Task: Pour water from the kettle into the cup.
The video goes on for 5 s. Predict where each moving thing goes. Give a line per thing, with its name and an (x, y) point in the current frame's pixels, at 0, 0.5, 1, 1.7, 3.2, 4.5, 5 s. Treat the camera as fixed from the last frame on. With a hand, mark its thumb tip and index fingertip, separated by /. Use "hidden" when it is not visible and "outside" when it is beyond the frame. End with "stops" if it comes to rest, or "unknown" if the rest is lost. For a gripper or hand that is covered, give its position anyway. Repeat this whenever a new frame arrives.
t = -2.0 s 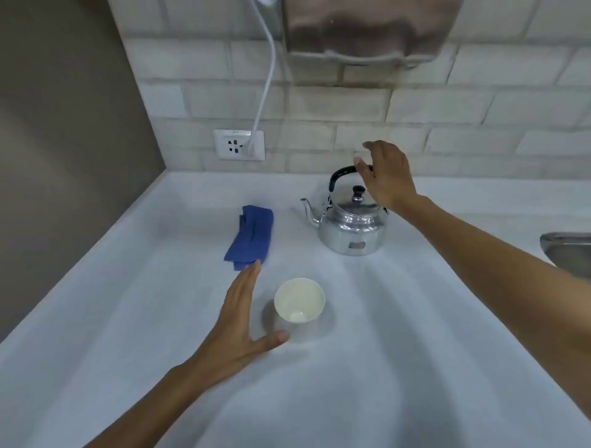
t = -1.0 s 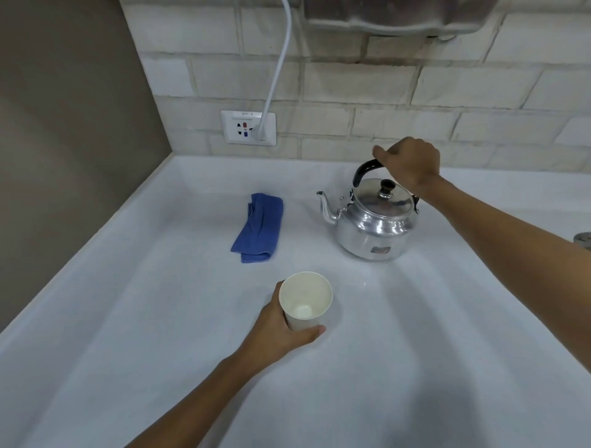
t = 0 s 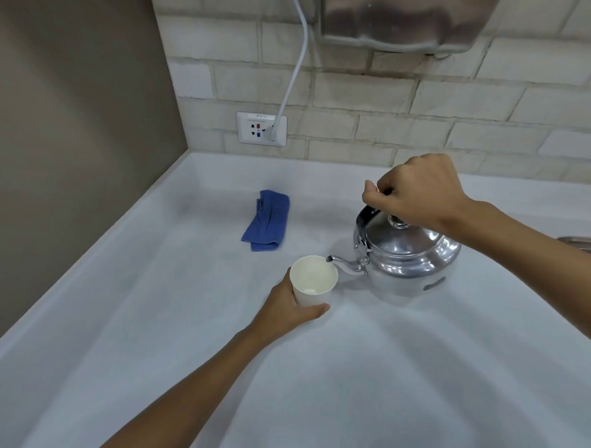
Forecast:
silver kettle with black handle: (406, 251) (403, 239) (405, 236) (413, 232) (423, 224) (398, 240) (372, 215)
right hand: (372, 180)/(409, 198) (362, 178)/(397, 192) (360, 176)/(396, 190) (365, 171)/(402, 182) (371, 159)/(410, 167) (391, 150)/(416, 174) (377, 143)/(392, 155)

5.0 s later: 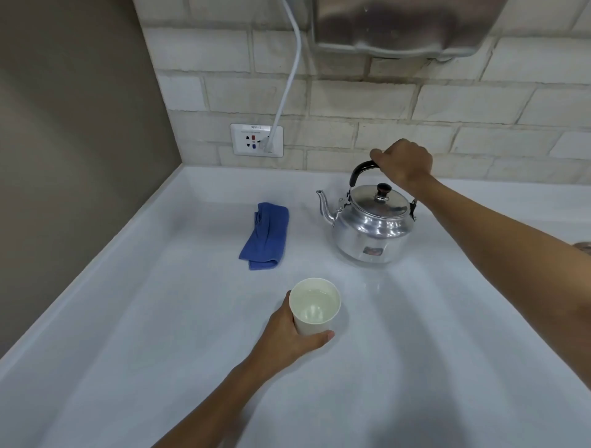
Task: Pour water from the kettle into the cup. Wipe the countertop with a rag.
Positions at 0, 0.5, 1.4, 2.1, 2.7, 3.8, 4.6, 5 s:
blue folded rag: (267, 236) (267, 236) (267, 236) (269, 236) (279, 255) (233, 373) (203, 388) outside
left hand: (335, 335)/(316, 295) (335, 336)/(317, 295) (255, 265)/(262, 241) (284, 223)/(278, 210) (294, 242)/(299, 225) (251, 349)/(250, 321) (221, 351)/(213, 318) (256, 410)/(251, 369)
right hand: (378, 154)/(395, 166) (371, 164)/(387, 174) (366, 307)/(377, 281) (368, 308)/(378, 277) (368, 308)/(376, 280) stops

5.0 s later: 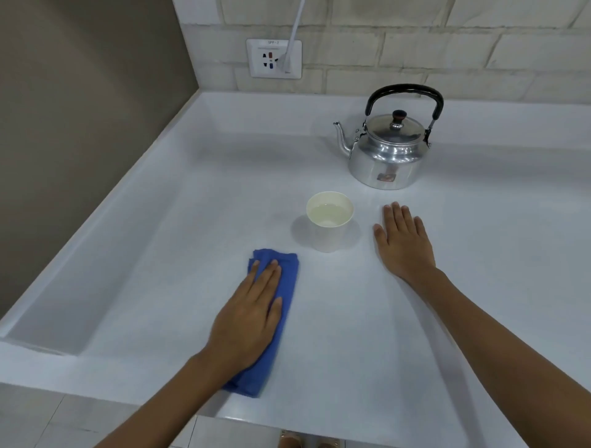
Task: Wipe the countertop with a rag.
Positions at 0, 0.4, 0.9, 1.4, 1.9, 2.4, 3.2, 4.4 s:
blue folded rag: (261, 320) (296, 318) (296, 317) (306, 317) (307, 320) (406, 271) (383, 241) (422, 285)
left hand: (277, 294)/(272, 267) (314, 298)/(308, 272) (308, 298)/(303, 281) (258, 241)/(251, 219) (260, 248)/(247, 222) stops
right hand: (379, 227)/(390, 205) (380, 226)/(390, 205) (380, 227)/(391, 205) (345, 277)/(347, 250) (288, 309)/(301, 276) (389, 251)/(399, 226) (361, 232)/(350, 211) (408, 268)/(402, 241)

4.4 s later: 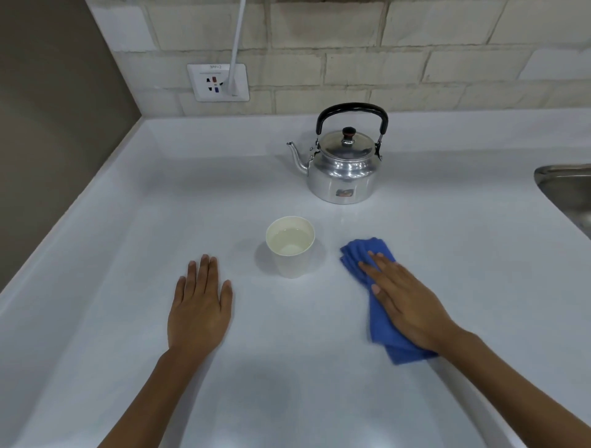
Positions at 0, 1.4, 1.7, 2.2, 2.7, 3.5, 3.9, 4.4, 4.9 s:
blue folded rag: (390, 300) (330, 348) (330, 348) (312, 360) (252, 303) (251, 235) (254, 228) (259, 200) (254, 188)
left hand: (224, 283)/(207, 256) (233, 285)/(222, 261) (334, 316)/(330, 289) (333, 339)/(313, 296) (261, 272)/(244, 247) (265, 220)/(260, 198) (266, 213)/(270, 195) (266, 185)/(262, 170) (262, 174)/(258, 161)
right hand: (375, 285)/(365, 257) (357, 279)/(363, 249) (372, 258)/(377, 235) (369, 262)/(375, 238) (369, 263)/(375, 238) (367, 261)/(372, 234) stops

